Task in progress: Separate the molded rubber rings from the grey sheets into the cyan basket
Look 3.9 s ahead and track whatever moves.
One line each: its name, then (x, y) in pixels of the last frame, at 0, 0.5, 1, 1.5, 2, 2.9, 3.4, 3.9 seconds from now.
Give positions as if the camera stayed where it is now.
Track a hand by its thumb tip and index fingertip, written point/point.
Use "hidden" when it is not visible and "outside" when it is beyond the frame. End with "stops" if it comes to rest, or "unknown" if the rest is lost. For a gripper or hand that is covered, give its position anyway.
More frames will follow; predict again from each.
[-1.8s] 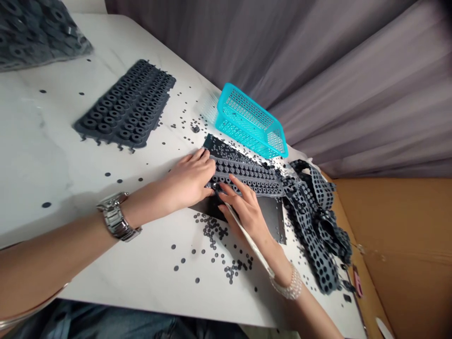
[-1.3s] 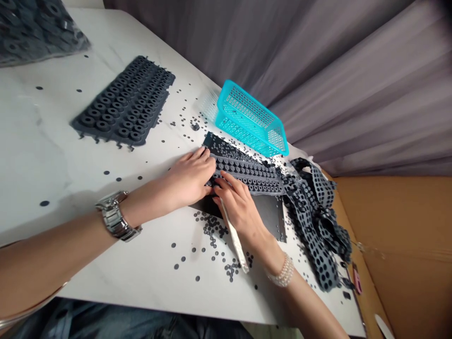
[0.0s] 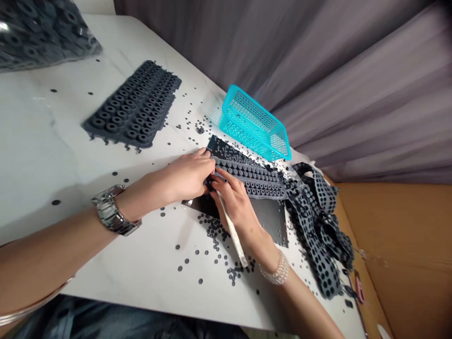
grey molded rubber ring sheet: (245, 179) (239, 179) (243, 180) (242, 180) (242, 181) (241, 181) (252, 185) (237, 173)
slim white pen-like tool: (232, 231) (256, 217) (243, 232) (227, 232) (257, 244) (273, 211) (323, 216) (299, 200)
right hand: (215, 193)/(209, 189) (237, 185)/(231, 177) (218, 199)/(211, 192) (214, 194)/(207, 188) (230, 206)/(223, 198) (262, 181)/(261, 169) (312, 192)/(297, 193) (288, 184)/(279, 182)

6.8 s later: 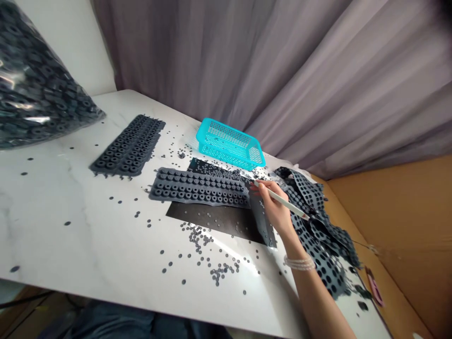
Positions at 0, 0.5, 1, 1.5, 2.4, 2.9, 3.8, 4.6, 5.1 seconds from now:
slim white pen-like tool: (284, 202) (288, 201) (280, 197) (265, 208) (281, 197) (271, 215) (273, 211) (273, 208) (258, 216)
right hand: (260, 184)/(255, 183) (263, 182)/(258, 181) (261, 182)/(254, 183) (246, 194)/(240, 191) (270, 184)/(267, 185) (246, 200)/(241, 198) (253, 194)/(249, 192) (260, 189)/(256, 185) (235, 200)/(231, 198)

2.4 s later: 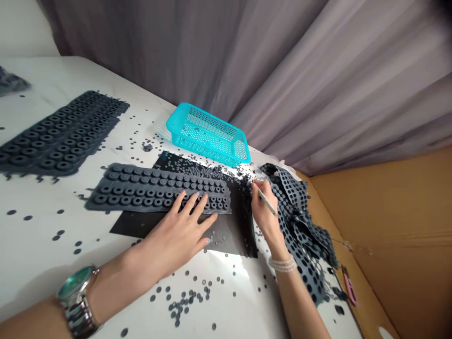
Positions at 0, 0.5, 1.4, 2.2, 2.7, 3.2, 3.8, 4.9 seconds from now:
slim white pen-like tool: (266, 199) (253, 223) (256, 218) (256, 214) (237, 225) (235, 230) (238, 227) (266, 212)
left hand: (212, 236)/(218, 213) (213, 247)/(218, 218) (215, 248)/(218, 219) (215, 248)/(219, 219) (218, 251)/(218, 219) stops
right hand: (254, 184)/(252, 184) (225, 204)/(220, 201) (234, 196)/(230, 194) (242, 191)/(238, 186) (211, 205)/(207, 202) (219, 198)/(213, 193) (214, 207)/(208, 205) (249, 194)/(245, 192)

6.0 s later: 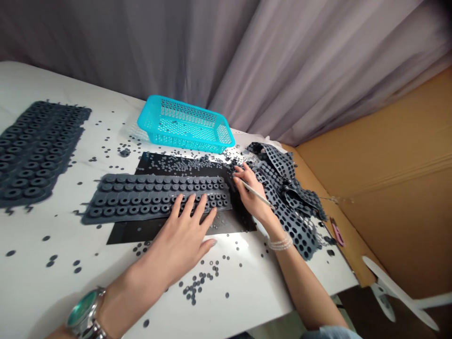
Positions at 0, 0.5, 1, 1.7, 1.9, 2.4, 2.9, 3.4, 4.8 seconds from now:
grey molded rubber ring sheet: (161, 198) (162, 198) (163, 198) (164, 198) (164, 197) (166, 198) (165, 198) (168, 198) (172, 195)
slim white pen-like tool: (255, 193) (244, 202) (255, 192) (227, 210) (245, 187) (232, 208) (238, 189) (227, 207) (224, 204)
right hand: (237, 178)/(233, 177) (221, 188)/(216, 188) (239, 175)/(234, 173) (213, 186)/(208, 187) (235, 171)/(229, 168) (209, 191)/(203, 190) (226, 171)/(221, 169) (204, 191)/(199, 190) (200, 189)/(196, 188)

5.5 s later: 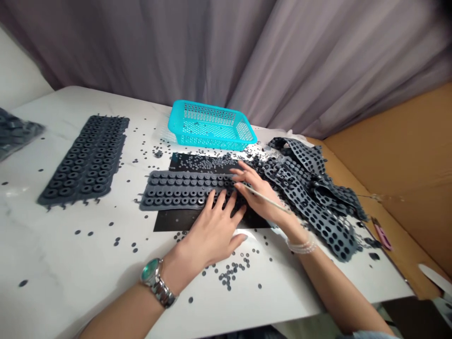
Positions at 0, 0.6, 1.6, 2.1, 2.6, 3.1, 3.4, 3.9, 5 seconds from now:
grey molded rubber ring sheet: (201, 191) (201, 192) (207, 188) (207, 189) (209, 187) (208, 187) (204, 184) stops
slim white pen-like tool: (263, 198) (251, 210) (255, 203) (250, 212) (283, 182) (260, 185) (250, 204) (250, 210) (247, 211)
left hand: (248, 233)/(245, 206) (248, 234)/(243, 208) (249, 237)/(246, 210) (249, 238)/(245, 210) (253, 227)/(251, 202) (223, 213)/(222, 190) stops
right hand: (238, 184)/(233, 182) (229, 189)/(222, 190) (234, 191)/(226, 189) (231, 186)/(225, 184) (267, 165)/(264, 161) (236, 172)/(231, 167) (227, 191)/(220, 186) (225, 192)/(219, 189) (224, 192)/(219, 190)

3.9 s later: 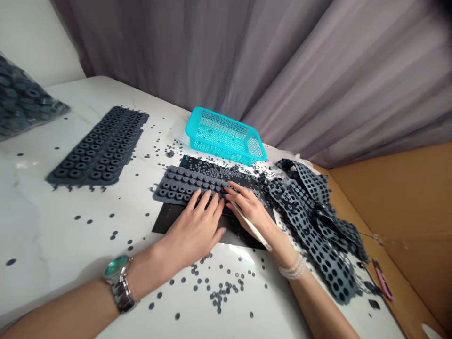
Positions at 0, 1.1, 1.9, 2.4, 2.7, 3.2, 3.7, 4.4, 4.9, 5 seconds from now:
slim white pen-like tool: (252, 227) (249, 228) (254, 217) (274, 198) (259, 214) (242, 215) (278, 207) (244, 217) (250, 220) (249, 221)
left hand: (225, 225)/(223, 199) (225, 227)/(224, 200) (228, 230)/(226, 202) (229, 233)/(227, 203) stops
right hand: (229, 203)/(223, 199) (228, 203)/(223, 200) (232, 198)/(229, 196) (261, 180)/(257, 175) (234, 194)/(230, 191) (223, 194)/(218, 193) (256, 184)/(252, 181) (227, 193)/(222, 191) (228, 200)/(224, 197) (227, 200)/(222, 197)

